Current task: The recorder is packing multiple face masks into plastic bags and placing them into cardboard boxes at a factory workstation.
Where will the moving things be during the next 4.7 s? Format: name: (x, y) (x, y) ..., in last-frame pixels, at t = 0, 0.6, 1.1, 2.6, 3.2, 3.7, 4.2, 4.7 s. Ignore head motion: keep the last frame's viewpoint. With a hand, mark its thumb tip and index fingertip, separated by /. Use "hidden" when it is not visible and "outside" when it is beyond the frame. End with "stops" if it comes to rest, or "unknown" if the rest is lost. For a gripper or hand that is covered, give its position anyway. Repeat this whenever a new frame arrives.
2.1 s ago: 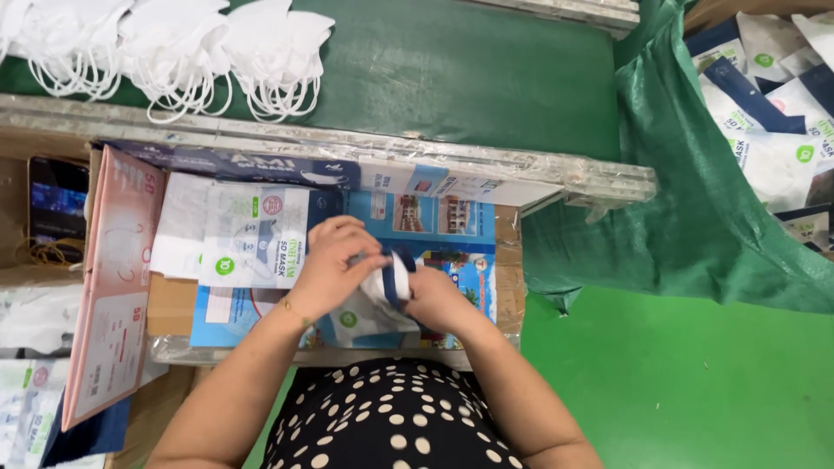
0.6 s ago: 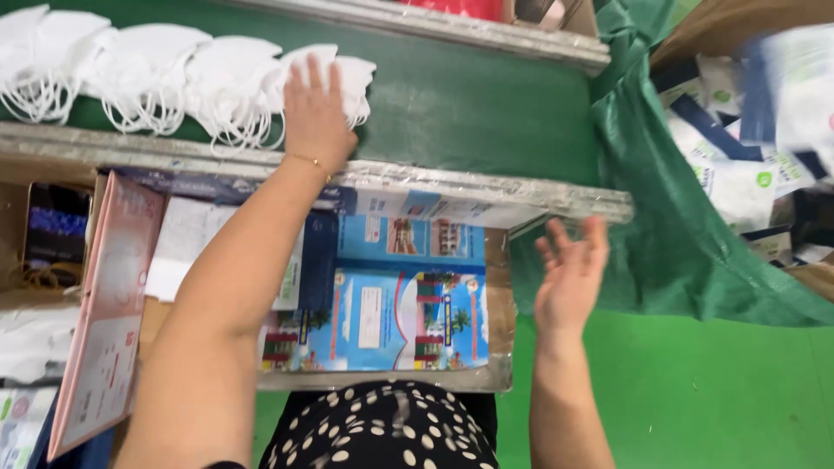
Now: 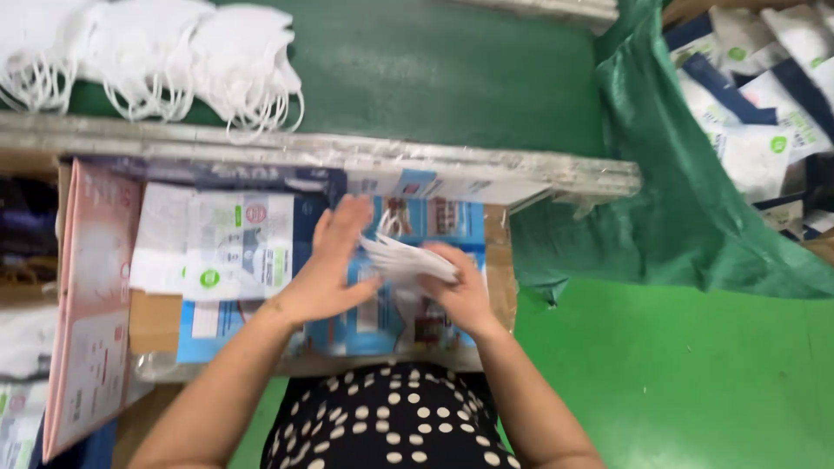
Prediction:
stack of white face masks: (409, 261) (398, 269) (385, 274) (387, 260) hidden hidden hidden hidden
stack of white face masks: (245, 59) (245, 59) (245, 59) (245, 59) (245, 59) (245, 59) (245, 39) (404, 258)
white and navy plastic mask bag: (250, 245) (250, 245) (250, 245) (338, 279) (360, 313) (356, 317) (812, 51) (805, 72)
left hand: (380, 278)/(374, 208) (382, 279)/(390, 219) (371, 273)/(383, 223) (354, 257)/(354, 249) (373, 271)/(365, 266) (377, 278)/(369, 273) (262, 80)/(230, 25) (364, 264)/(355, 200)
right hand: (420, 284)/(433, 249) (387, 291)/(395, 250) (392, 292)/(393, 266) (377, 291)/(374, 287) (385, 302)/(379, 296) (392, 283)/(392, 277) (552, 215)/(546, 198) (416, 266)/(429, 229)

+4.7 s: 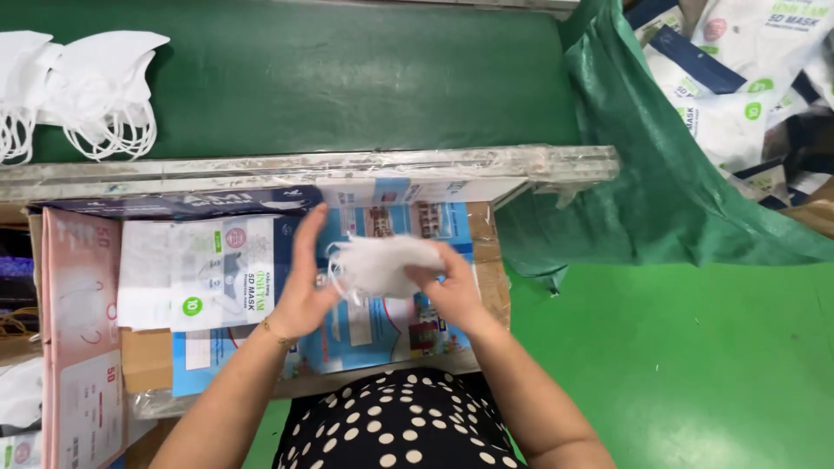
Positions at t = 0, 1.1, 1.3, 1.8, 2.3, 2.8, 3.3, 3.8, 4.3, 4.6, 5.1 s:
stack of white face masks: (384, 266) (384, 260) (376, 264) (381, 284) (401, 240) (343, 292) (389, 270) hidden hidden hidden hidden
stack of white face masks: (104, 85) (104, 85) (104, 85) (104, 85) (104, 85) (104, 85) (104, 85) (104, 85) (104, 85) (104, 85) (281, 72)
white and navy plastic mask bag: (237, 271) (237, 271) (237, 271) (237, 271) (210, 272) (222, 291) (317, 331) (315, 342) (336, 353) (530, 169) hidden
left hand: (348, 275)/(331, 212) (354, 282)/(353, 270) (363, 291)/(349, 230) (351, 293)/(366, 250) (284, 259)/(272, 252) (329, 278)/(318, 274) (337, 282)/(322, 255) (358, 281)/(350, 272) (374, 310)/(366, 303) (305, 223)/(274, 185) (269, 99)/(269, 73)
right hand: (403, 270)/(412, 231) (391, 279)/(393, 251) (385, 286)/(383, 257) (391, 294)/(377, 275) (413, 258)/(411, 240) (368, 277)/(362, 262) (400, 287)/(394, 286) (394, 302)/(389, 283) (405, 291)/(399, 284) (554, 218)/(545, 204) (479, 240)/(492, 212)

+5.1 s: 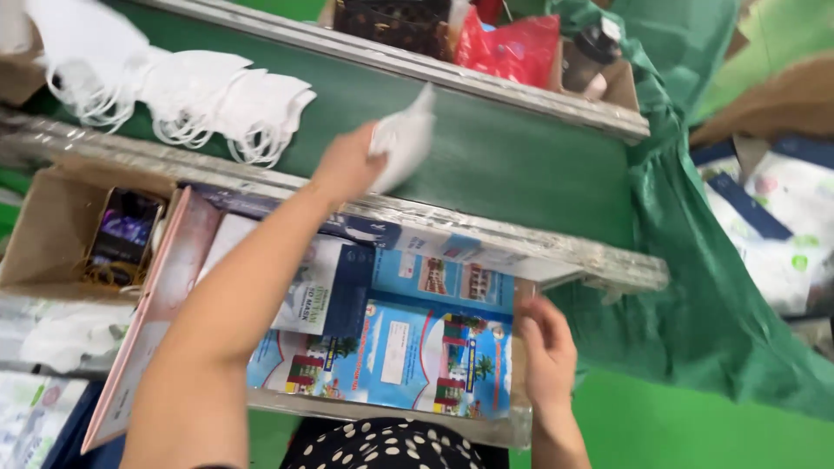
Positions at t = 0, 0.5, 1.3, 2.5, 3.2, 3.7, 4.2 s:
stack of white face masks: (404, 141) (420, 319) (433, 325) (444, 324) hidden hidden hidden
stack of white face masks: (265, 111) (265, 111) (265, 111) (265, 111) (265, 111) (349, 119) (463, 287)
white and navy plastic mask bag: (313, 284) (313, 284) (290, 282) (390, 371) (391, 382) hidden hidden
left hand: (382, 157)/(388, 138) (399, 342)/(419, 280) (347, 287)/(339, 274) (404, 321)/(399, 317) (418, 345)/(413, 336) (363, 144)/(348, 97) (445, 316)/(447, 265)
right hand: (528, 320)/(545, 298) (413, 347)/(431, 301) (449, 329)/(448, 313) (440, 352)/(431, 340) (440, 343)/(438, 341) (593, 303)/(589, 280) (478, 315)/(490, 289)

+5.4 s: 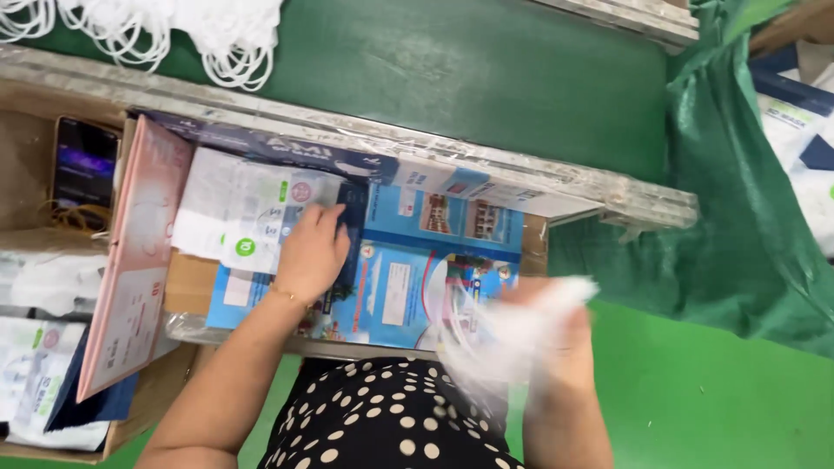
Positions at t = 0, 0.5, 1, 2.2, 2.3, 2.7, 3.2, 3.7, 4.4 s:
stack of white face masks: (519, 328) (423, 275) (449, 253) hidden hidden hidden hidden hidden hidden
stack of white face masks: (238, 33) (238, 33) (238, 33) (238, 33) (238, 33) (326, 22) (473, 221) (446, 261) (454, 256)
white and navy plastic mask bag: (280, 221) (285, 220) (343, 245) (388, 327) (387, 315) (798, 91) outside hidden hidden
left hand: (351, 236)/(352, 210) (340, 214)/(330, 216) (414, 266)/(405, 263) (418, 285)/(414, 275) (417, 281)/(412, 271) (362, 76)/(336, 1) (436, 244)/(437, 184) (421, 285)/(451, 224) (364, 234)/(356, 217)
right hand: (471, 293)/(465, 280) (442, 292)/(435, 274) (440, 257)/(442, 250) (434, 278)/(432, 274) (439, 278)/(439, 275) (641, 243)/(648, 216) (485, 252)/(509, 211) (421, 283)/(433, 237) (464, 279)/(457, 249)

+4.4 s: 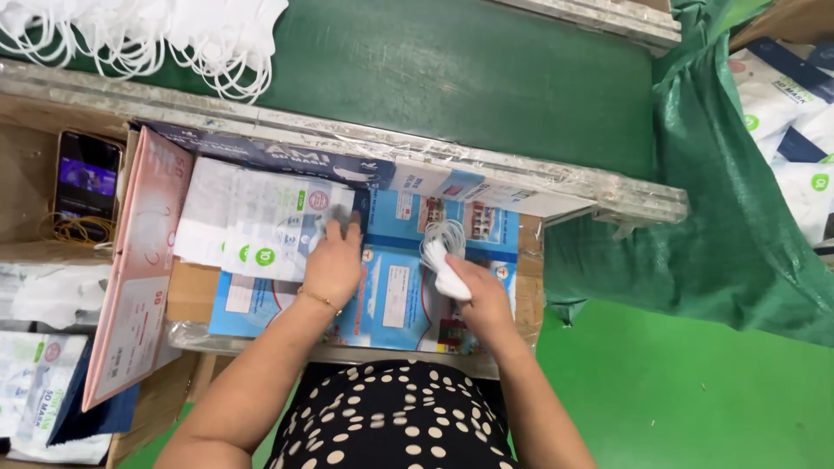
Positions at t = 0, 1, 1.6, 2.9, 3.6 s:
stack of white face masks: (446, 264) (386, 282) hidden hidden hidden
white and navy plastic mask bag: (297, 228) (361, 261) (371, 292) (351, 319) hidden
left hand: (358, 245)/(350, 229) (385, 263)/(383, 251) (404, 277)/(399, 271) (351, 295)/(350, 288) (147, 183)/(62, 144)
right hand: (457, 286)/(449, 257) (414, 285)/(413, 283) (415, 300)/(412, 286) (408, 288)/(410, 287) (637, 216)/(629, 217)

